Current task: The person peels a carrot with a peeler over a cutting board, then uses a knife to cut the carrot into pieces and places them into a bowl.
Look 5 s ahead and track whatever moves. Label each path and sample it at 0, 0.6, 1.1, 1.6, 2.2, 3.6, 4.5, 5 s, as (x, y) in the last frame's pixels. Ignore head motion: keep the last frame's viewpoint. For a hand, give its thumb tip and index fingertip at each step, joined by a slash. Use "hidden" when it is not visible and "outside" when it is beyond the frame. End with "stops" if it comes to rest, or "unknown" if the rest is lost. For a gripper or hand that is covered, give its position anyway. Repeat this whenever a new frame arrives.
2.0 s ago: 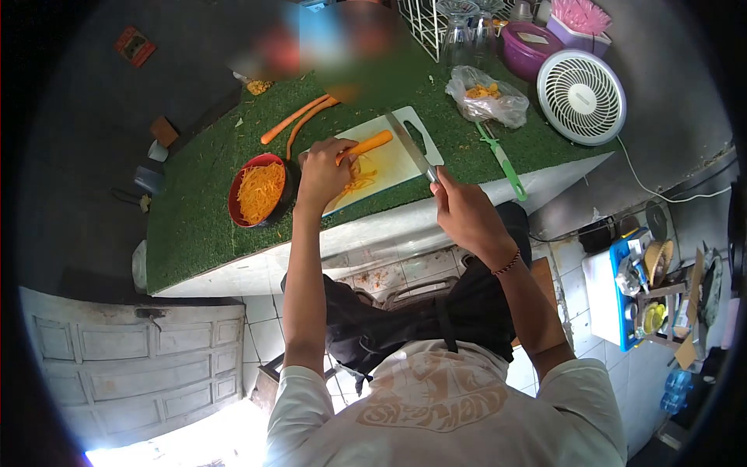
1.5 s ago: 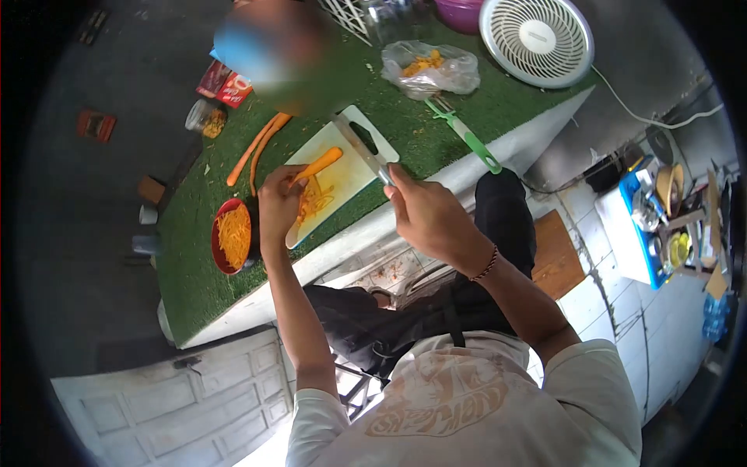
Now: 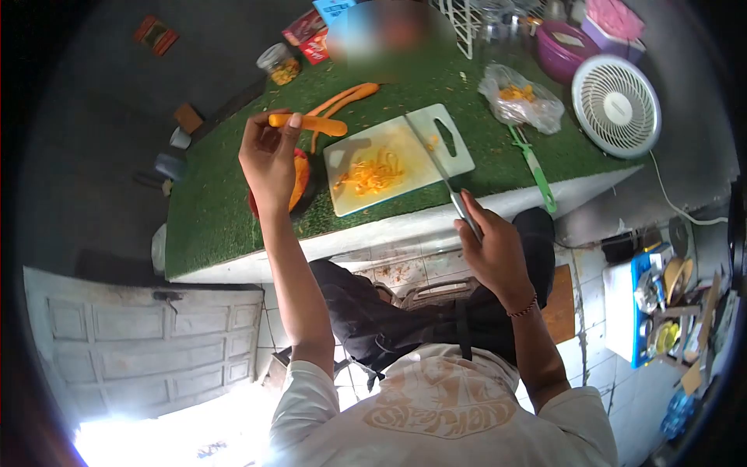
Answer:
large steel kitchen knife: (444, 176) (433, 179) (435, 159) (367, 162) (367, 162) (367, 162) (433, 180) (471, 173)
thick peeled carrot: (308, 123) (253, 175) (276, 158) (329, 133) (261, 149) (272, 195) (272, 188) (272, 188)
left hand: (297, 115)/(287, 113) (236, 166)/(235, 176) (255, 153)/(253, 156) (322, 127)/(315, 134) (235, 144)/(237, 148) (237, 201)/(229, 191) (456, 187)/(430, 133) (423, 163)/(387, 116)
right hand: (461, 223)/(465, 194) (454, 229)/(457, 192) (465, 196)/(462, 169) (338, 159)/(347, 127) (388, 142)/(376, 128) (397, 142)/(379, 135) (482, 201)/(485, 181) (536, 212)/(540, 192)

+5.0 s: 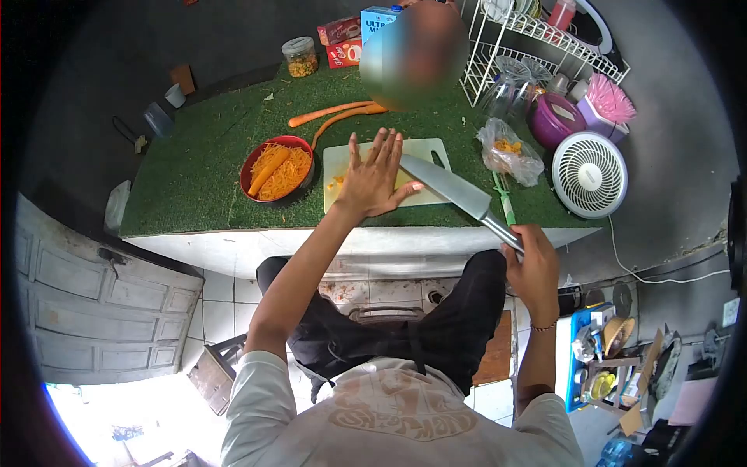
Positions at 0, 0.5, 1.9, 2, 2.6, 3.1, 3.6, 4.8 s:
large steel kitchen knife: (469, 200) (487, 192) (406, 221) (412, 216) (556, 173) (551, 165) (561, 172) (399, 201)
pile of carrot peelings: (338, 182) (338, 182) (371, 166) (396, 156) (523, 114) (514, 132) (508, 144) (508, 144)
left hand: (418, 185)/(397, 136) (449, 196)/(435, 164) (412, 167)/(405, 157) (415, 166)/(410, 161) (550, 137)/(542, 138) (519, 138)/(522, 131) (516, 142)/(512, 140) (383, 142)/(381, 156)
right hand: (509, 246)/(516, 229) (500, 236)/(508, 227) (420, 251)/(419, 243) (426, 246)/(422, 239) (559, 204)/(549, 197) (552, 203)/(548, 195) (560, 212)/(558, 204) (414, 247)/(422, 232)

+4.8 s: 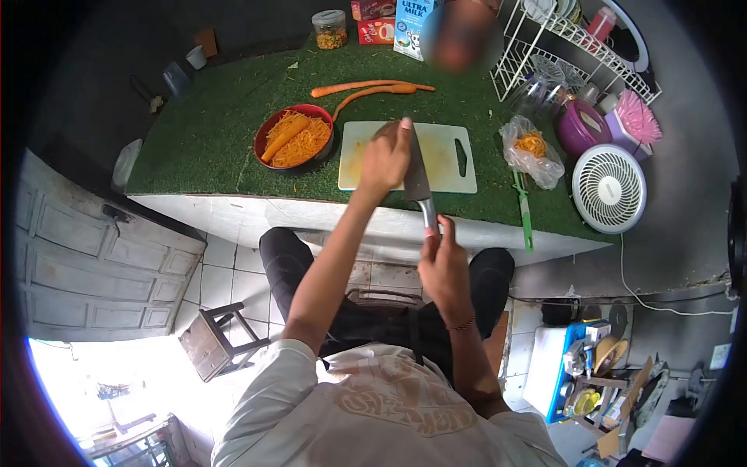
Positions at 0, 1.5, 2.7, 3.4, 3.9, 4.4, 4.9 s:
large steel kitchen knife: (419, 184) (408, 185) (412, 202) (409, 180) (425, 176) (414, 200) (419, 188)
left hand: (408, 122)/(403, 136) (416, 134)/(408, 136) (428, 153)/(423, 148) (387, 129)/(393, 115) (394, 134)/(390, 134) (419, 138)/(409, 133) (400, 122)/(403, 102)
right hand: (427, 234)/(436, 219) (414, 211)/(411, 206) (416, 222)/(414, 217) (423, 223)/(423, 212) (441, 217)/(443, 209) (423, 235)/(422, 225) (439, 231)/(435, 223)

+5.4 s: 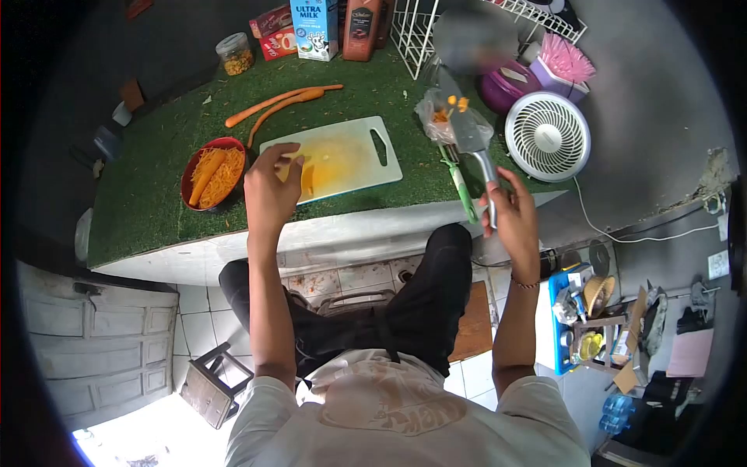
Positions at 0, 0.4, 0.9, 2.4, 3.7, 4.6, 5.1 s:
large steel kitchen knife: (469, 137) (482, 143) (490, 145) (336, 224) (320, 196) (408, 158) (495, 140)
left hand: (299, 161)/(294, 146) (310, 187)/(313, 175) (306, 186)/(311, 178) (342, 173)/(328, 153) (223, 165)/(266, 137) (378, 119)/(391, 102) (493, 149)/(501, 112)
right hand: (487, 182)/(489, 171) (493, 191)/(503, 168) (497, 197)/(505, 171) (350, 258)/(352, 233) (352, 249)/(350, 223) (431, 211)/(425, 192) (499, 188)/(504, 171)

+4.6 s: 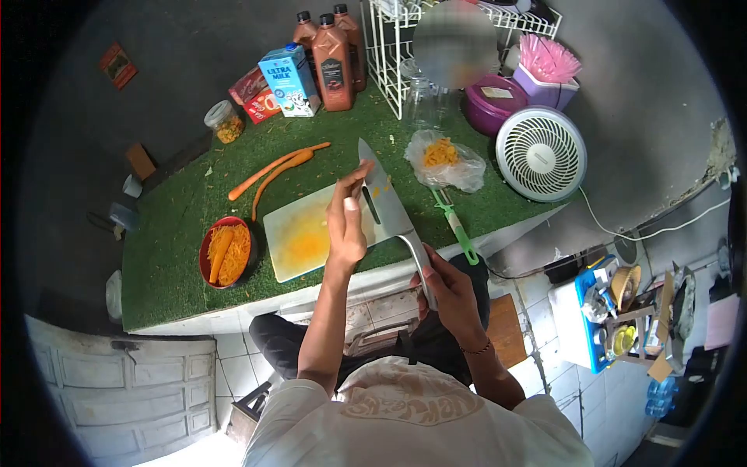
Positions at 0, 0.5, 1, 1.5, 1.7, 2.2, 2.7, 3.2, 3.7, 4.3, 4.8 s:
large steel kitchen knife: (396, 218) (482, 178) (487, 172) (491, 172) (495, 173) (491, 183) (502, 201) (499, 201) (491, 218) (408, 212) (398, 200)
left hand: (353, 199)/(368, 169) (482, 188)/(485, 146) (466, 171)/(449, 131) (469, 162)/(459, 130) (446, 156)/(449, 140) (461, 161)/(460, 129) (453, 166)/(453, 132) (482, 233)/(499, 189) (432, 188)/(431, 186) (303, 318)/(301, 314) (235, 307)/(231, 302)
right hand: (424, 269)/(419, 247) (491, 230)/(497, 207) (508, 218)/(509, 198) (510, 221)/(512, 202) (514, 225)/(515, 205) (515, 240)/(524, 216) (523, 258)/(530, 234) (507, 259)/(497, 250) (506, 277)/(499, 267) (432, 258)/(437, 241) (416, 240)/(425, 227)

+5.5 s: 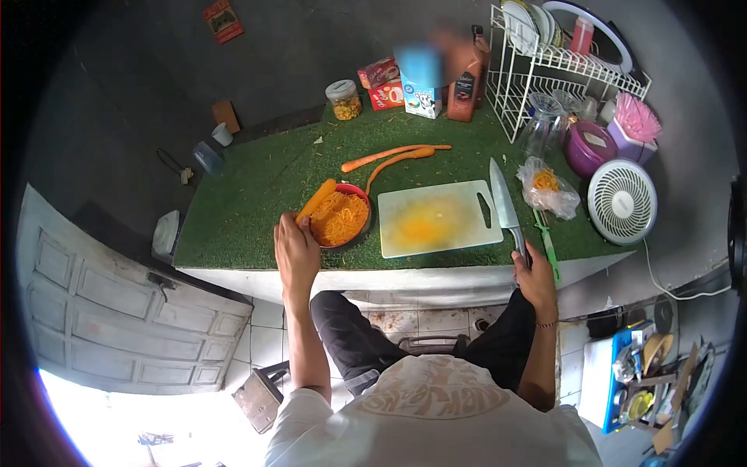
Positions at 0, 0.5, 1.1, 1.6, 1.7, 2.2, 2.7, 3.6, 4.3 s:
large steel kitchen knife: (507, 214) (508, 217) (512, 214) (490, 230) (480, 230) (464, 223) (455, 229) (457, 216) (443, 231)
thick peeled carrot: (314, 202) (351, 205) (402, 217) (432, 220) (432, 218) (429, 222) (431, 221) (426, 222) (418, 224)
left hand: (304, 220)/(300, 218) (335, 224)/(335, 224) (386, 236)/(381, 230) (436, 227)/(436, 212) (438, 225)/(438, 213) (432, 227)/(431, 214) (431, 225)/(428, 218) (428, 228)/(426, 217) (425, 230)/(423, 217)
right hand: (514, 254)/(519, 240) (514, 256)/(521, 243) (521, 254)/(523, 252) (500, 273)/(507, 267) (492, 274)/(500, 270) (475, 267)/(485, 255) (470, 275)/(479, 261) (463, 256)/(478, 251) (450, 273)/(464, 266)

